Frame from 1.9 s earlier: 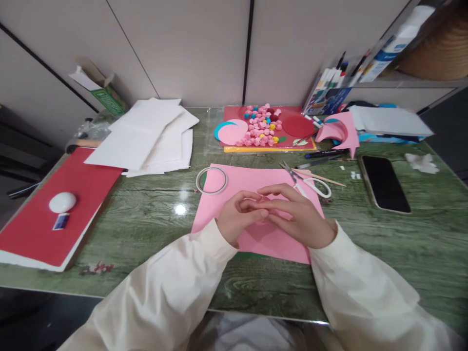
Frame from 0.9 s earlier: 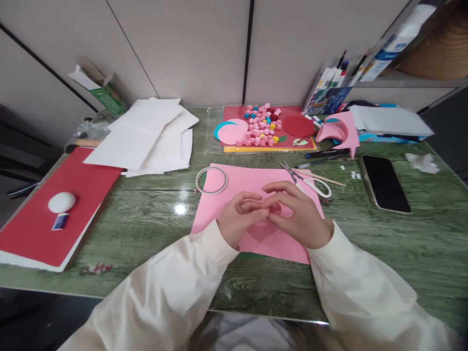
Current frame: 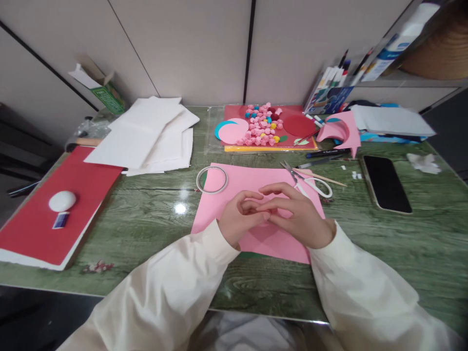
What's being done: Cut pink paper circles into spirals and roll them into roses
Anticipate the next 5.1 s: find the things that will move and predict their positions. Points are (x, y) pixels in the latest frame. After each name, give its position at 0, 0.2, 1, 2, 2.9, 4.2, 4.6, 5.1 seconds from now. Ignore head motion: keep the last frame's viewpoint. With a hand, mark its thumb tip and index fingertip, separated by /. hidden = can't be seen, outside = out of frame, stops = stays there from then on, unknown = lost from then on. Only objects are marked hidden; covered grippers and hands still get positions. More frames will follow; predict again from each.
left hand: (272, 216)/(262, 200) (273, 218)/(264, 202) (272, 215)/(261, 201) (269, 212)/(257, 202) (270, 210)/(258, 202) (266, 207)/(255, 196) (268, 209)/(257, 195) (267, 209)/(258, 189)
right hand: (265, 213)/(259, 211) (266, 214)/(266, 214) (268, 214)/(257, 211) (275, 209)/(273, 201) (275, 196)/(270, 194) (269, 207)/(267, 201) (273, 207)/(269, 203) (273, 207)/(267, 205)

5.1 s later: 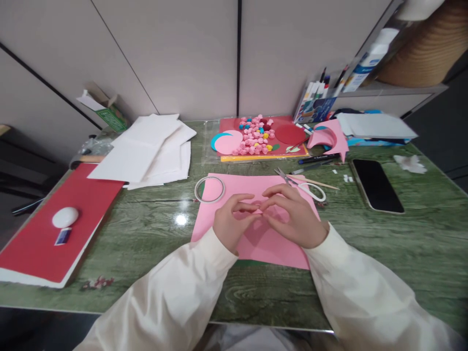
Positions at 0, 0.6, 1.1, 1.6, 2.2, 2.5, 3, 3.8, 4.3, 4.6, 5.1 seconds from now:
pink paper spiral rose: (259, 213) (259, 218) (262, 228) (269, 216) (266, 216) (268, 215) (264, 221) (269, 221) (263, 226) (264, 223) (262, 221)
left hand: (262, 215)/(253, 197) (257, 211)/(253, 197) (264, 221)/(261, 207) (264, 222)/(260, 207) (265, 223)/(261, 207) (264, 221)/(260, 206) (266, 229)/(262, 211) (268, 228)/(264, 213) (266, 227)/(264, 212) (265, 224)/(261, 210) (265, 222)/(259, 209)
right hand: (268, 213)/(262, 211) (263, 216)/(256, 208) (264, 226)/(257, 220) (261, 221)/(260, 217) (263, 221)/(257, 217) (262, 220)/(263, 216) (263, 229)/(257, 223) (261, 228)/(265, 225) (264, 228)/(258, 225) (266, 226)/(258, 221) (262, 224)/(254, 221)

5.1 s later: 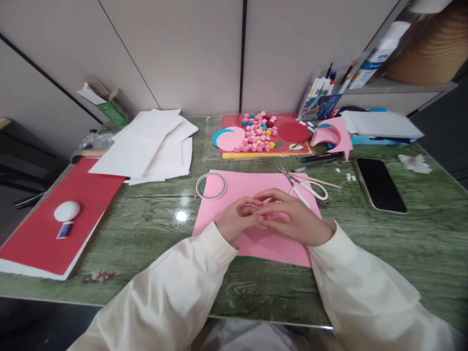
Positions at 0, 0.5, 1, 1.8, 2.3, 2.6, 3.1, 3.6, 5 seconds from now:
left hand: (266, 219)/(261, 207) (265, 216)/(260, 203) (264, 219)/(260, 204) (267, 220)/(263, 205) (270, 230)/(267, 211) (272, 227)/(267, 209) (268, 225)/(263, 208) (267, 214)/(256, 200) (267, 213)/(255, 200)
right hand: (263, 221)/(256, 218) (265, 217)/(261, 212) (265, 223)/(261, 216) (267, 220)/(267, 218) (266, 229)/(260, 227) (267, 224)/(266, 223) (267, 225)/(265, 219) (269, 214)/(266, 208) (267, 211)/(267, 209)

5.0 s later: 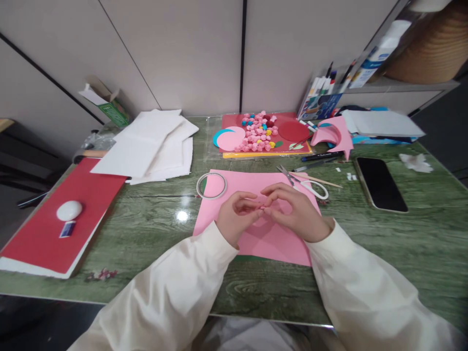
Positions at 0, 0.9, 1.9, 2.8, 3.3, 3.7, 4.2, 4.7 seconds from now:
pink paper spiral rose: (263, 209) (260, 207) (257, 206) stops
left hand: (267, 212)/(255, 199) (264, 210)/(255, 200) (259, 207)/(251, 199) (251, 203)/(247, 194) (253, 205)/(252, 197) (257, 205)/(247, 194) stops

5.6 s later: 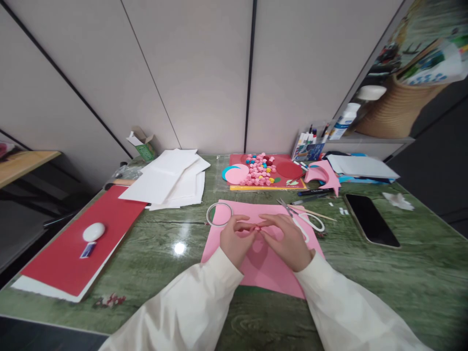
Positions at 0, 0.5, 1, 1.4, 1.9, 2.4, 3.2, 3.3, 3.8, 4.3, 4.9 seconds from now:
right hand: (265, 230)/(260, 217) (263, 231)/(262, 215) (265, 228)/(264, 213) (266, 231)/(263, 212) (267, 233)/(261, 212) (266, 232)/(261, 213) (265, 234)/(267, 208) (265, 234)/(268, 208) (267, 234)/(269, 207) (265, 231)/(265, 211) (262, 229)/(261, 213)

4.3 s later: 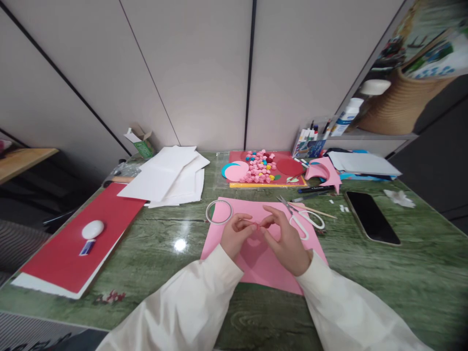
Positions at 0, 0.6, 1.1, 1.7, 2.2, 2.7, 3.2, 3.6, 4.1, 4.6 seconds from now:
pink paper spiral rose: (257, 229) (255, 227) (253, 227) (257, 233) (259, 232) (264, 238) (269, 240) (272, 239) (263, 231) (260, 228)
left hand: (257, 226)/(250, 220) (260, 228)/(252, 222) (254, 224)/(249, 219) (257, 229)/(255, 222) (258, 227)/(258, 223) (265, 241)/(262, 230) (268, 245)/(265, 233) (270, 248)/(265, 235) (264, 236)/(254, 224) (262, 232)/(255, 221)
right hand: (265, 229)/(264, 208) (261, 227)/(261, 210) (266, 224)/(261, 218) (260, 231)/(255, 228) (261, 230)/(256, 229) (260, 246)/(261, 240) (263, 248)/(263, 243) (262, 249)/(265, 245) (267, 235)/(263, 226) (267, 233)/(263, 229)

